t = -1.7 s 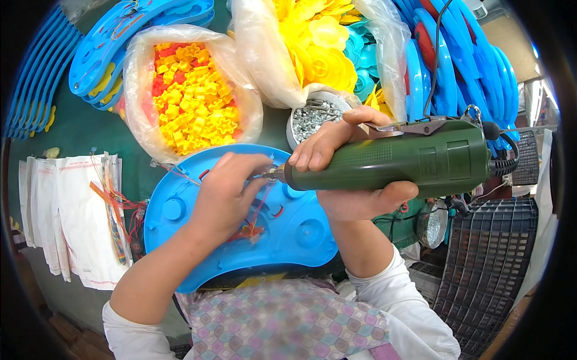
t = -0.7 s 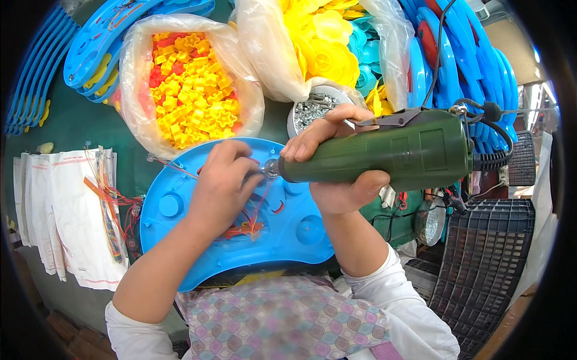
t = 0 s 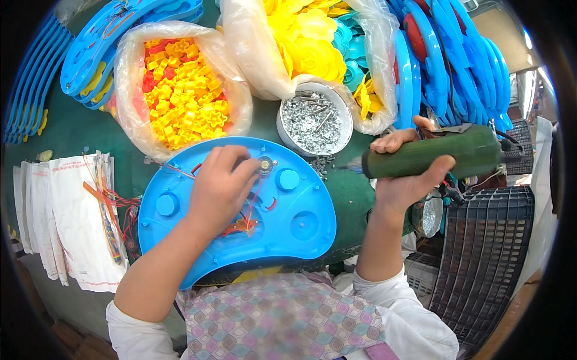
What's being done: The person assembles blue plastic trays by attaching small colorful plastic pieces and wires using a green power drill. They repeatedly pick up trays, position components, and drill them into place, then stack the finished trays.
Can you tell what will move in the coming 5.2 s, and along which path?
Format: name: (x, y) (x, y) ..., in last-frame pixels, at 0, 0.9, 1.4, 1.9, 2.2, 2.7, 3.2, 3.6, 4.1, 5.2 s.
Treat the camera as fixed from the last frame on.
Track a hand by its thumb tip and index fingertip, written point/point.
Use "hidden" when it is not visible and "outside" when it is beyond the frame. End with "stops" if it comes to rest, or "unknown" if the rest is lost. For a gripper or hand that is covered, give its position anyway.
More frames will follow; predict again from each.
green power drill: (428, 153) (394, 129) stops
left hand: (254, 177)/(256, 166) (181, 180)/(190, 169) (219, 209)/(222, 197) (180, 207)/(184, 198) (175, 213)/(169, 210) (213, 193)/(229, 196) (210, 211)/(215, 201) (203, 205)/(198, 190) (207, 207)/(194, 196) (225, 195)/(221, 181)
right hand: (454, 163)/(412, 117) (236, 210)/(246, 194) (230, 210)/(230, 208) (232, 212)/(227, 200) (227, 204)/(222, 187) (228, 200)/(207, 193) (218, 198)/(208, 196) (220, 204)/(210, 197) (211, 191)/(210, 186) (251, 179)/(240, 173)

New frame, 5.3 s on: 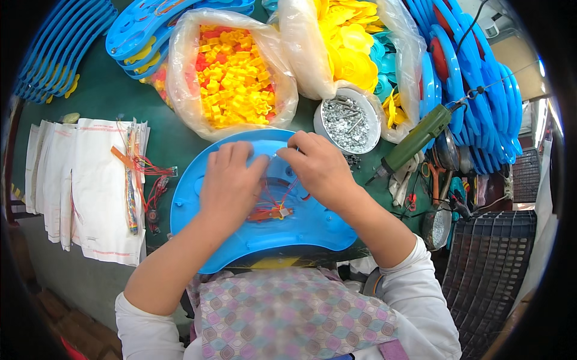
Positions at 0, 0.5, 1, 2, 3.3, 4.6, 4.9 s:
blue plastic tray: (266, 193) (268, 191) (269, 191) (263, 197) outside outside outside
orange circuit board with wires: (270, 212) (268, 210) (267, 209) (269, 212) outside outside outside
yellow plastic flower: hidden hidden hidden hidden hidden (323, 80) (202, 211)
left hand: (258, 179)/(259, 167) (256, 179)/(260, 161) (254, 180)/(264, 159) (178, 227)/(174, 207) (114, 34)/(119, 47) (285, 97)/(298, 69) (193, 220)/(203, 206)
right hand: (291, 166)/(281, 156) (285, 162)/(286, 159) (287, 172)/(289, 168) (302, 192)/(293, 174) outside (343, 48)/(344, 45) (356, 57)/(363, 53)

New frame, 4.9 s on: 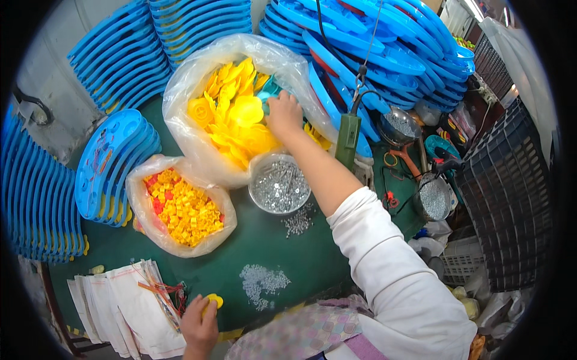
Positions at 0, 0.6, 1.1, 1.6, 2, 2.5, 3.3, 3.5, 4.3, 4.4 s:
blue plastic tray: hidden hidden (366, 7) (376, 140) (189, 234) (203, 250) (233, 271) (229, 259) (249, 265) (251, 264)
yellow plastic flower: (213, 302) (219, 315) (228, 320) (250, 338) hidden hidden hidden hidden hidden hidden
teal plastic flower: (273, 101) (295, 271) (296, 264) (296, 264) (296, 264) (296, 262) (305, 271) (307, 274) hidden hidden
left hand: (214, 310)/(214, 298) (229, 317)/(212, 303) (228, 310)/(218, 297) (342, 296)/(298, 221) (182, 322)/(174, 289) (181, 334)/(175, 300) (185, 330)/(183, 299) (172, 328)/(178, 298) (213, 316)/(195, 306) (214, 313)/(196, 305)
right hand: (266, 113)/(270, 105) (285, 261)/(276, 253) (386, 36)/(395, 24) (372, 233)/(385, 229) (306, 260)/(299, 248) (304, 267)/(292, 256) (318, 239)/(303, 226) (309, 240)/(293, 213) (310, 248)/(307, 226) (313, 248)/(308, 225)

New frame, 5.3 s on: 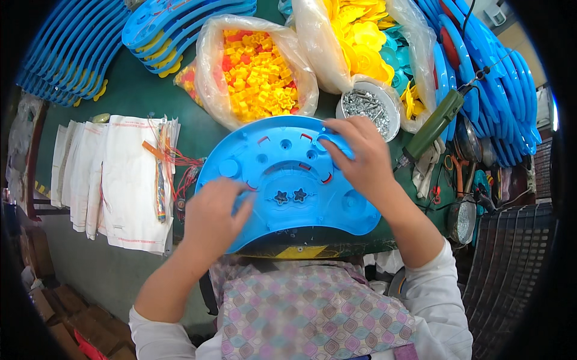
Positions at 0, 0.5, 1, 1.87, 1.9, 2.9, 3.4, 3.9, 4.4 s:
yellow star button: hidden (282, 108) (297, 198) stops
left hand: (247, 194)/(242, 183) (219, 59)/(219, 52) (213, 59)/(217, 47) (277, 209)/(280, 203) (277, 209)/(279, 204) (293, 241)/(301, 231) (279, 206)/(283, 198) (281, 203)/(284, 195) (269, 201)/(273, 195)
right hand: (323, 145)/(329, 122) (271, 120)/(271, 104) (301, 206)/(294, 193) (319, 232)/(319, 220) (319, 232)/(319, 220) (325, 213)/(329, 205) (304, 199)/(302, 193) (301, 195)/(302, 190) (314, 200)/(314, 191)

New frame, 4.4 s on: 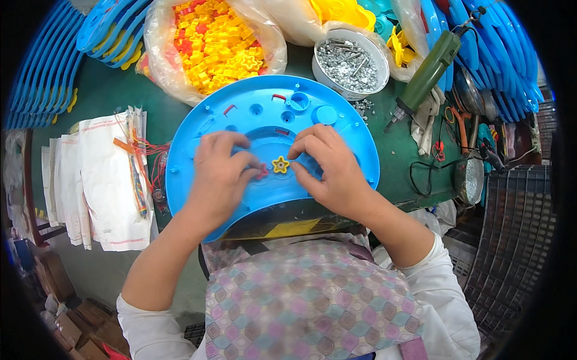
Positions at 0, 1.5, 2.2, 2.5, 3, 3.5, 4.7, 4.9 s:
green power drill: (428, 72) (428, 72) (428, 72) (428, 72) (428, 72) (477, 122) (408, 173) (407, 174)
orange circuit board with wires: (126, 147) (126, 143) (71, 175) (172, 155) (276, 167) (275, 167) (280, 166) (279, 165)
left hand: (249, 175)/(252, 168) (136, 141)/(134, 156) (87, 172)/(87, 162) (180, 165)/(176, 154) (267, 175)/(265, 165) (263, 177)/(261, 166) (279, 186)/(282, 168) (274, 180)/(277, 169)
right hand: (298, 167)/(296, 157) (200, 178)/(197, 159) (159, 192)/(149, 168) (227, 222)/(215, 204) (438, 79)/(448, 75) (503, 133)/(463, 61) (452, 241)/(378, 103) (450, 243)/(369, 100)

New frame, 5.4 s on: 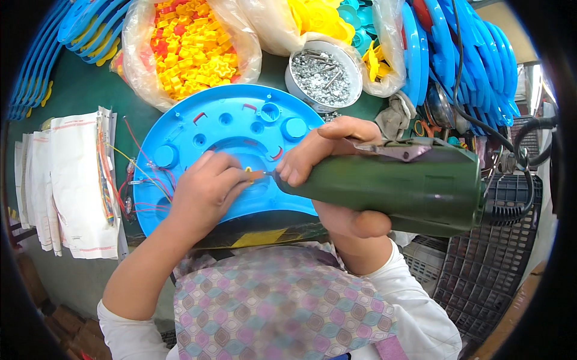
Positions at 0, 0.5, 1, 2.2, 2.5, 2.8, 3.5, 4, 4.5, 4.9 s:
green power drill: (379, 184) (354, 163) (324, 144) (214, 180) (321, 160) (407, 159) (454, 135) (432, 123) (453, 140) (449, 168)
orange circuit board with wires: (250, 176) (248, 173) (234, 178) (191, 194) (205, 191) (232, 183) (242, 177) (254, 175) (234, 178) (218, 181)
left hand: (244, 185)/(243, 178) (244, 186)/(240, 180) (237, 185)/(234, 163) (146, 210)/(142, 187) (136, 207)/(130, 194) (233, 140)/(232, 119) (256, 122)/(263, 111) (248, 129)/(266, 108) (283, 145)/(295, 130) (304, 185)/(309, 174)
right hand: (395, 235)/(313, 113) (362, 233)/(290, 120) (386, 218)/(280, 107) (347, 198)/(240, 98) (433, 182)/(310, 75) (463, 195)/(384, 88) (474, 166)/(434, 93) (427, 135)/(405, 97) (464, 168)/(434, 109) (460, 224)/(424, 130)

